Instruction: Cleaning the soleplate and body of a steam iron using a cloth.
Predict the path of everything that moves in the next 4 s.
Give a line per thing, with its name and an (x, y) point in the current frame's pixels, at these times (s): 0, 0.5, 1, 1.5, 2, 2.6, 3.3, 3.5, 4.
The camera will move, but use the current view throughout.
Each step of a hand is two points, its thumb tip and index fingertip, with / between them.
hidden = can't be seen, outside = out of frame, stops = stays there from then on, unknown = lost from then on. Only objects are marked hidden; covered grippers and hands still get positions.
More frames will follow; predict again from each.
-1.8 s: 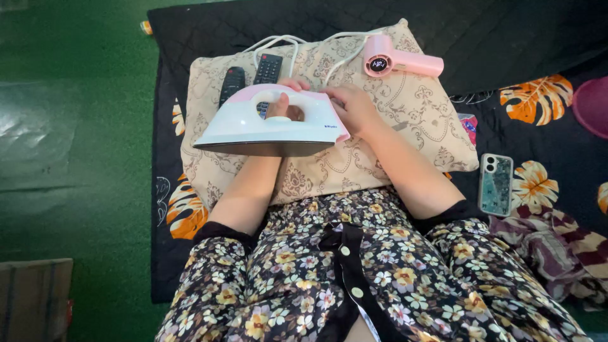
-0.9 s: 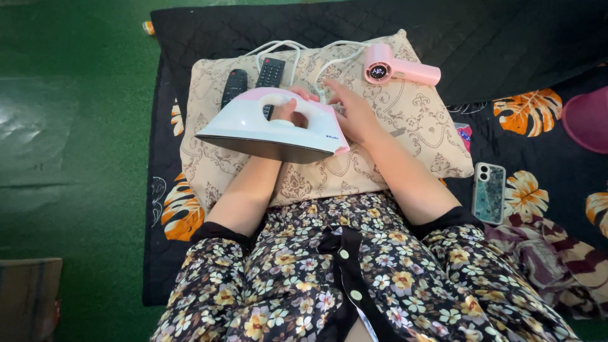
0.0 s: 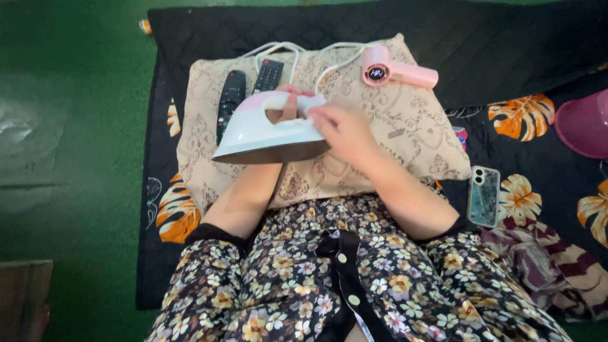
white and pink iron: (275, 128) (278, 126) (291, 117) (323, 107) (324, 93) (325, 98) (325, 106) (322, 109) (308, 119)
small white cloth: (312, 105) (317, 106) (310, 96) (343, 109) (367, 118) (363, 113) (369, 120) (368, 114) (361, 115)
left hand: (294, 97)/(297, 92) (298, 96)/(298, 91) (288, 95)/(300, 89) (318, 102)/(315, 89) (306, 96)/(302, 92) (308, 113)/(304, 109) (302, 112)/(309, 124) (301, 116)/(309, 125) (287, 136)/(293, 128)
right hand: (316, 121)/(312, 114) (322, 148)/(324, 116) (306, 144)/(315, 102) (335, 125)/(349, 119) (353, 121)/(355, 110) (361, 112)/(358, 102) (366, 120)/(363, 117) (367, 114)/(367, 106) (354, 118)/(360, 108)

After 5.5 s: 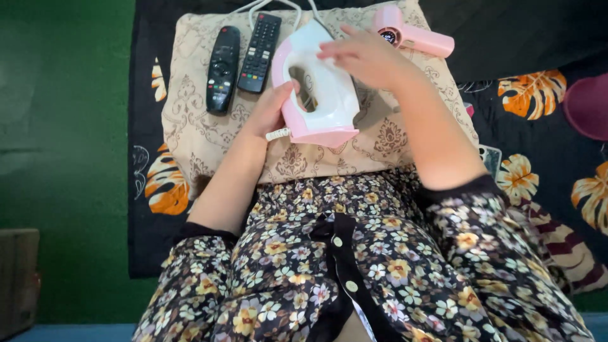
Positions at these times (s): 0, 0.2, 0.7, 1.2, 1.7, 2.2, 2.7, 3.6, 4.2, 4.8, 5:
white and pink iron: (315, 87) (313, 94) (318, 92) (316, 95) (314, 92) (315, 94) (315, 92) (318, 103) (318, 106) (319, 98) (320, 100)
small white cloth: hidden (306, 36) (314, 21) (319, 14) (357, 103) (330, 35) (352, 103) (323, 28) (288, 51) (329, 15) (342, 11)
left hand: (290, 83)/(300, 87) (289, 89)/(296, 91) (293, 97)/(299, 96) (290, 103)/(296, 101) (292, 99)/(299, 98) (292, 102)/(298, 100) (294, 102)/(298, 99) (293, 101)/(299, 100) (297, 104)/(302, 101) (295, 109)/(301, 103) (296, 113)/(302, 106)
right hand: (336, 60)/(321, 58) (314, 36)/(304, 34) (313, 17)/(305, 26) (323, 12)/(313, 9) (355, 107)/(355, 97) (328, 37)/(333, 32) (348, 108)/(348, 100) (309, 55)/(305, 30) (295, 52)/(296, 48) (331, 17)/(322, 16) (348, 9)/(337, 3)

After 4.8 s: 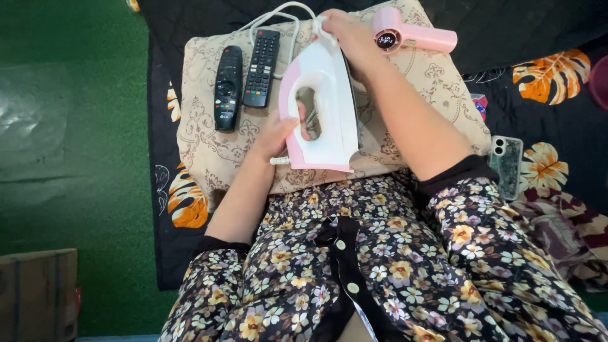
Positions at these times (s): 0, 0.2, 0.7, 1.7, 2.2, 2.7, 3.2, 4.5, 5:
white and pink iron: (319, 106) (320, 109) (349, 74) (334, 106) (316, 134) (312, 171) (301, 171) (347, 152) (325, 110)
small white cloth: (321, 26) (332, 21) (410, 28) (390, 83) (358, 111) (350, 124) (324, 172) (381, 96) (369, 107)
left hand: (297, 119)/(303, 113) (297, 123)/(304, 116) (261, 106)/(291, 82) (311, 114)/(305, 94) (310, 120)/(304, 109) (312, 128)/(307, 115) (310, 126)/(307, 115) (311, 109)/(304, 102) (321, 64)/(316, 40)
right hand: (323, 27)/(314, 28) (338, 19)/(327, 14) (428, 2)/(426, 6) (406, 76)/(378, 72) (371, 100)/(351, 94) (355, 122)/(340, 119) (341, 183)/(323, 170) (387, 89)/(384, 83) (372, 97)/(372, 93)

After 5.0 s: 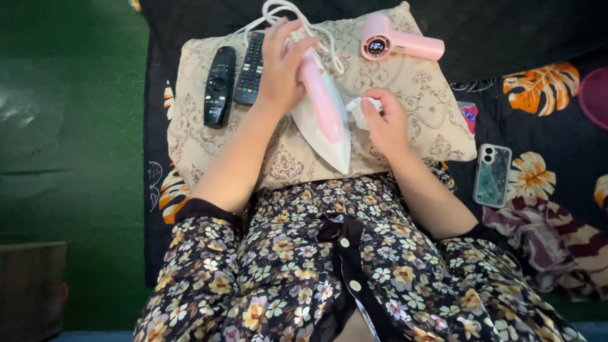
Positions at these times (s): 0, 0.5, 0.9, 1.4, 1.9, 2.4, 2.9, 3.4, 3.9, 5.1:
small white cloth: (362, 110) (338, 130) (323, 100) (332, 93) (340, 95) (334, 80) (338, 98) (336, 100) (340, 101) (336, 105)
left hand: (318, 67)/(314, 43) (304, 77)/(303, 61) (301, 76)/(306, 72) (304, 80)/(307, 60) (320, 88)/(310, 62) (321, 87)/(309, 64) (325, 96)/(311, 62) (333, 113)/(309, 65) (321, 122)/(314, 69) (333, 113)/(317, 68)
right hand: (365, 101)/(365, 97) (343, 132)/(334, 116) (328, 97)/(319, 93) (322, 99)/(321, 83) (331, 101)/(333, 88) (331, 88)/(333, 78) (335, 104)/(335, 93) (334, 106)/(333, 96) (335, 108)/(335, 96) (338, 106)/(327, 95)

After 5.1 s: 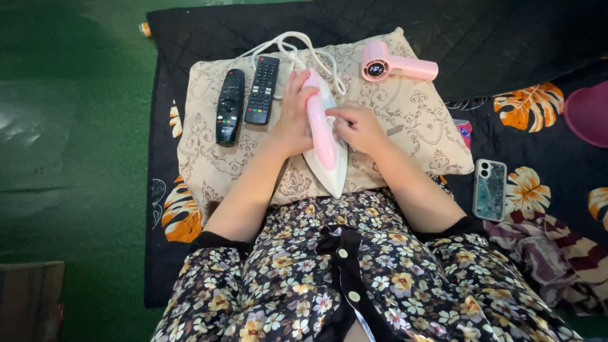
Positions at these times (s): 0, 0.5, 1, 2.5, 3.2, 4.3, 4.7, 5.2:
small white cloth: (334, 123) (332, 126) (331, 132) (334, 135) (327, 124) (311, 118) (312, 83) (320, 123)
left hand: (331, 130)/(316, 88) (332, 130)/(312, 88) (322, 138)/(310, 90) (312, 126)/(308, 92) (319, 112)/(307, 91) (297, 135)/(304, 121) (324, 157)/(309, 123) (320, 154)/(308, 123)
right hand: (336, 124)/(325, 114) (336, 126)/(323, 116) (336, 131)/(324, 123) (336, 139)/(324, 121) (331, 132)/(319, 120) (316, 125)/(313, 116) (310, 87)/(313, 82) (326, 133)/(326, 126)

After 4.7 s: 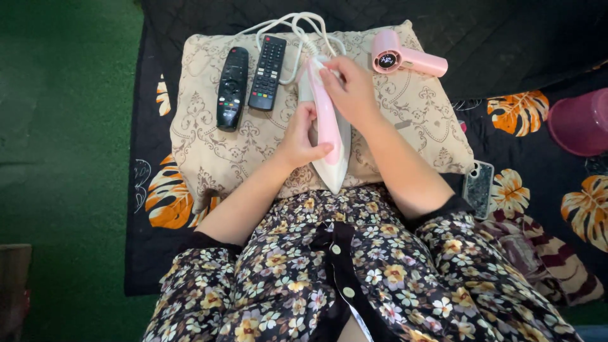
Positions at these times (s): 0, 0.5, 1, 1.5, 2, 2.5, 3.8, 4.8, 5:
small white cloth: (326, 69) (330, 112) (328, 80) (333, 112) (337, 63) (343, 68) stops
left hand: (332, 148)/(318, 111) (328, 145)/(316, 111) (328, 148)/(315, 112) (327, 146)/(316, 111) (329, 147)/(319, 111) (332, 69)/(299, 33) (314, 53)/(321, 56) (316, 75)/(305, 44) (319, 78)/(311, 43)
right hand: (323, 74)/(326, 69) (335, 123)/(336, 116) (326, 87)/(333, 84) (330, 119)/(336, 112) (338, 66)/(340, 67) (341, 72)/(343, 72) stops

